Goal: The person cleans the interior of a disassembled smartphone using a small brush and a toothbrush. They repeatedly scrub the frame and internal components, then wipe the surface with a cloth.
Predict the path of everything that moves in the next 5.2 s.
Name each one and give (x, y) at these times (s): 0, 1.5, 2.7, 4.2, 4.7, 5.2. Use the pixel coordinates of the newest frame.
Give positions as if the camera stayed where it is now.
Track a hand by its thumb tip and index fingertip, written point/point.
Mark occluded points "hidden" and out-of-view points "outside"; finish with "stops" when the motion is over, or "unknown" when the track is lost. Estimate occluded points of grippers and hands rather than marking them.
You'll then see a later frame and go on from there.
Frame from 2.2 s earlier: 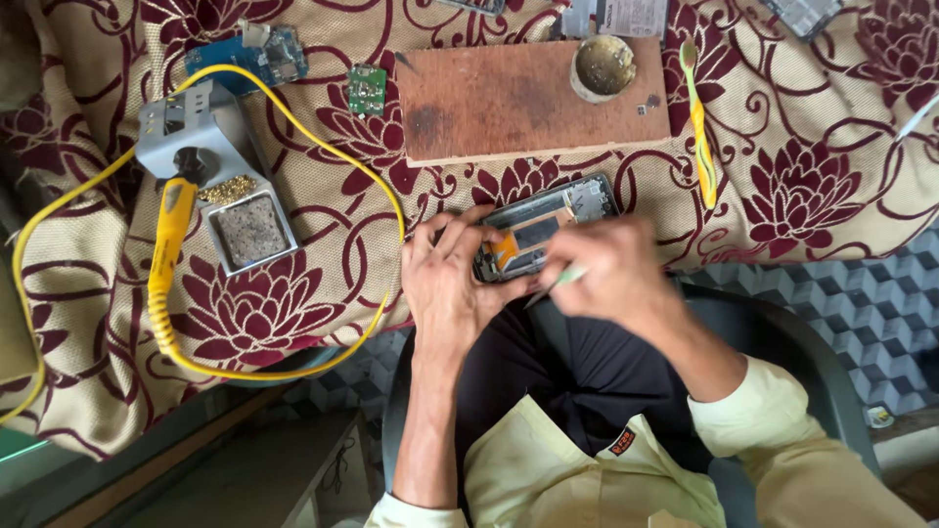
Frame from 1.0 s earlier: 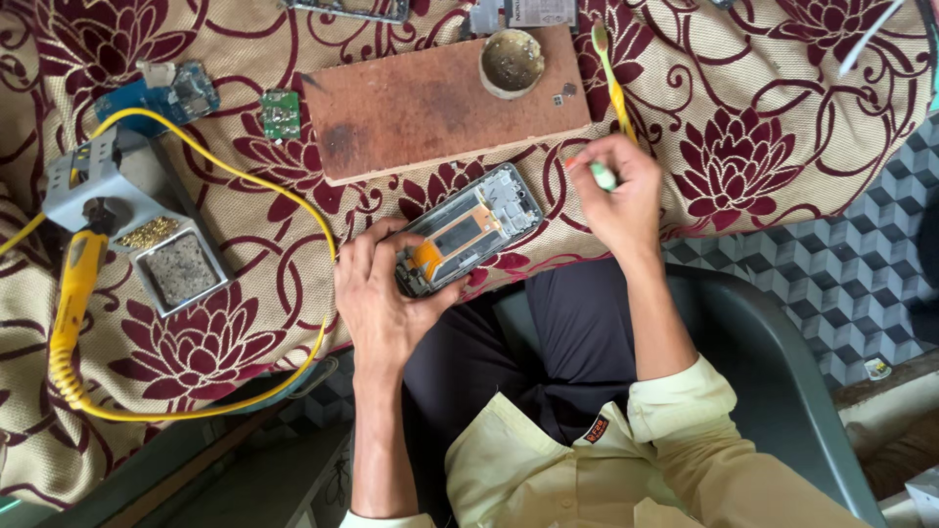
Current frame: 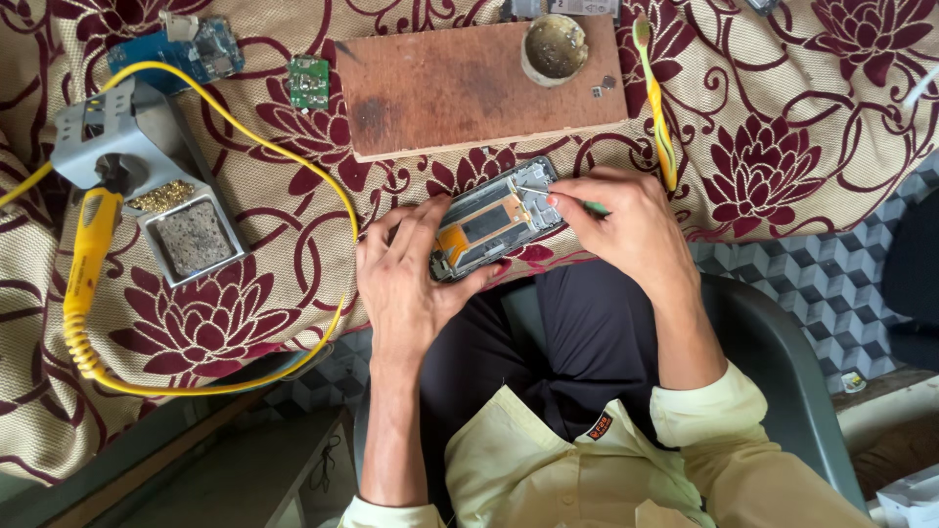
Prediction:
green-handled precision screwdriver: (569, 201) (552, 205) (583, 194) (545, 188) (509, 181) (583, 157)
disassembled smartphone frame with orange flex cable: (493, 220) (493, 217) (495, 223) (479, 229) (469, 230) (485, 225)
left hand: (494, 274)/(444, 198) (485, 271)/(450, 235) (512, 268)/(445, 195) (503, 271)/(440, 199) stops
right hand: (558, 200)/(556, 186) (547, 205)/(562, 199) (577, 202)/(563, 193) (520, 190)/(528, 176) (511, 194)/(530, 182) (561, 161)/(561, 158)

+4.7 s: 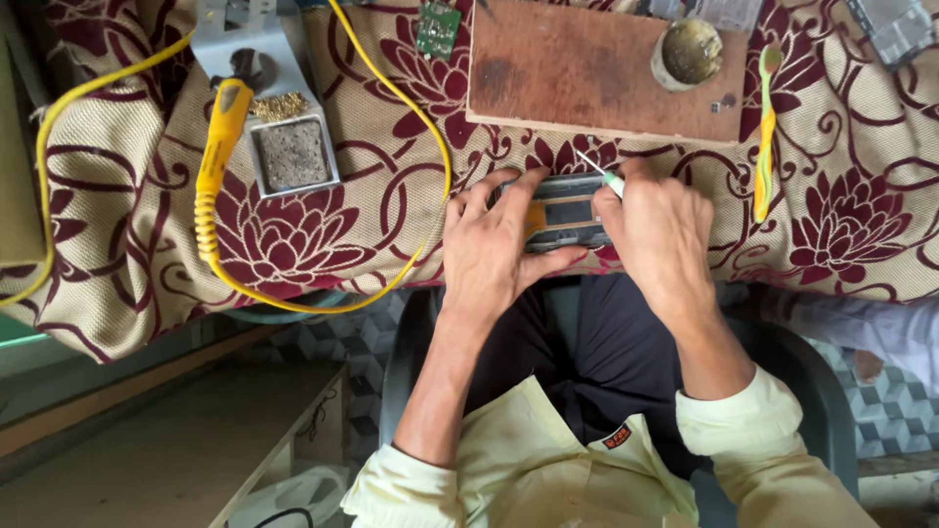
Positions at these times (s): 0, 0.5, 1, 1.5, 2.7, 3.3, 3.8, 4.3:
green-handled precision screwdriver: (606, 176) (688, 171) (709, 167) (706, 165) (709, 175) (711, 178) (705, 173) (670, 164)
disassembled smartphone frame with orange flex cable: (565, 213) (581, 212) (589, 216) (605, 210) (596, 214) (583, 212) (582, 214) (607, 216)
left hand: (584, 257)/(538, 171) (584, 262)/(542, 175) (584, 260)/(552, 186) (620, 203)/(627, 182) (611, 186)/(605, 182) (576, 208)/(598, 187) (581, 192)/(596, 182) (638, 189)/(628, 187)
right hand: (605, 190)/(626, 183) (665, 169)/(665, 166) (674, 175)/(673, 177) (675, 175)/(671, 172) (688, 187)/(681, 185) (689, 186)/(682, 186) (683, 187)/(677, 189) (672, 185)/(665, 151)

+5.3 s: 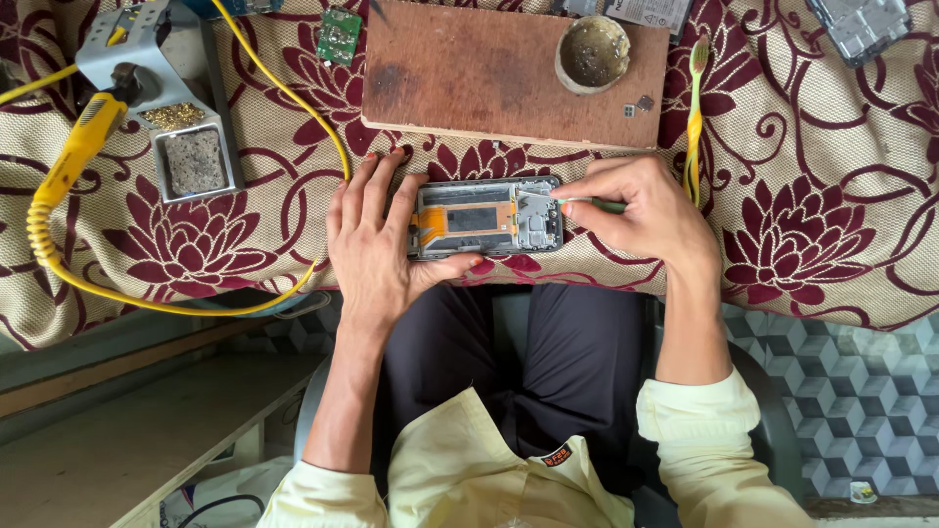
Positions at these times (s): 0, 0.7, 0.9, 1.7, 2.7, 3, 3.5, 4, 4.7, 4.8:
green-handled precision screwdriver: (575, 199) (578, 187) (578, 177) (596, 179) (590, 216) (590, 190) (592, 192) (579, 206) (594, 205) (596, 208)
left hand: (486, 260)/(416, 177) (483, 264)/(419, 181) (484, 268)/(418, 181) (484, 260)/(417, 182) (485, 257)/(414, 181) (488, 259)/(417, 184) (486, 261)/(415, 185) (485, 260)/(418, 186) (536, 212)/(490, 227) (526, 212)/(493, 225)
right hand: (567, 213)/(552, 194) (559, 197)/(550, 181) (559, 178)/(555, 170) (586, 178)/(574, 165) (595, 209)/(570, 204) (585, 191)/(571, 178) (586, 190)/(570, 183) (572, 209)/(558, 195) (582, 211)/(570, 197) (583, 212)/(571, 199)

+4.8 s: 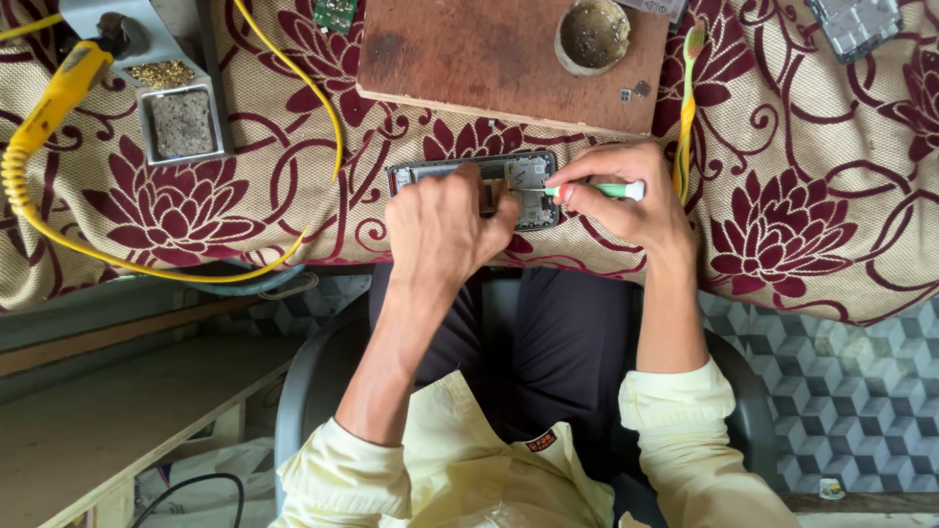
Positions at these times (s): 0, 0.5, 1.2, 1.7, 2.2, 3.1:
green-handled precision screwdriver: (577, 191) (572, 179) (552, 164) (545, 168) (562, 160) (592, 158)
disassembled smartphone frame with orange flex cable: (474, 192) (462, 200) (446, 196) stops
left hand: (506, 189)/(472, 201) (428, 232)/(363, 152) (429, 246)/(373, 163) (429, 245)/(371, 165) stops
right hand: (564, 194)/(552, 179) (567, 182)/(561, 167) (550, 166)/(545, 151) (546, 167)/(539, 158) (560, 156)/(562, 151) (603, 150)/(602, 153)

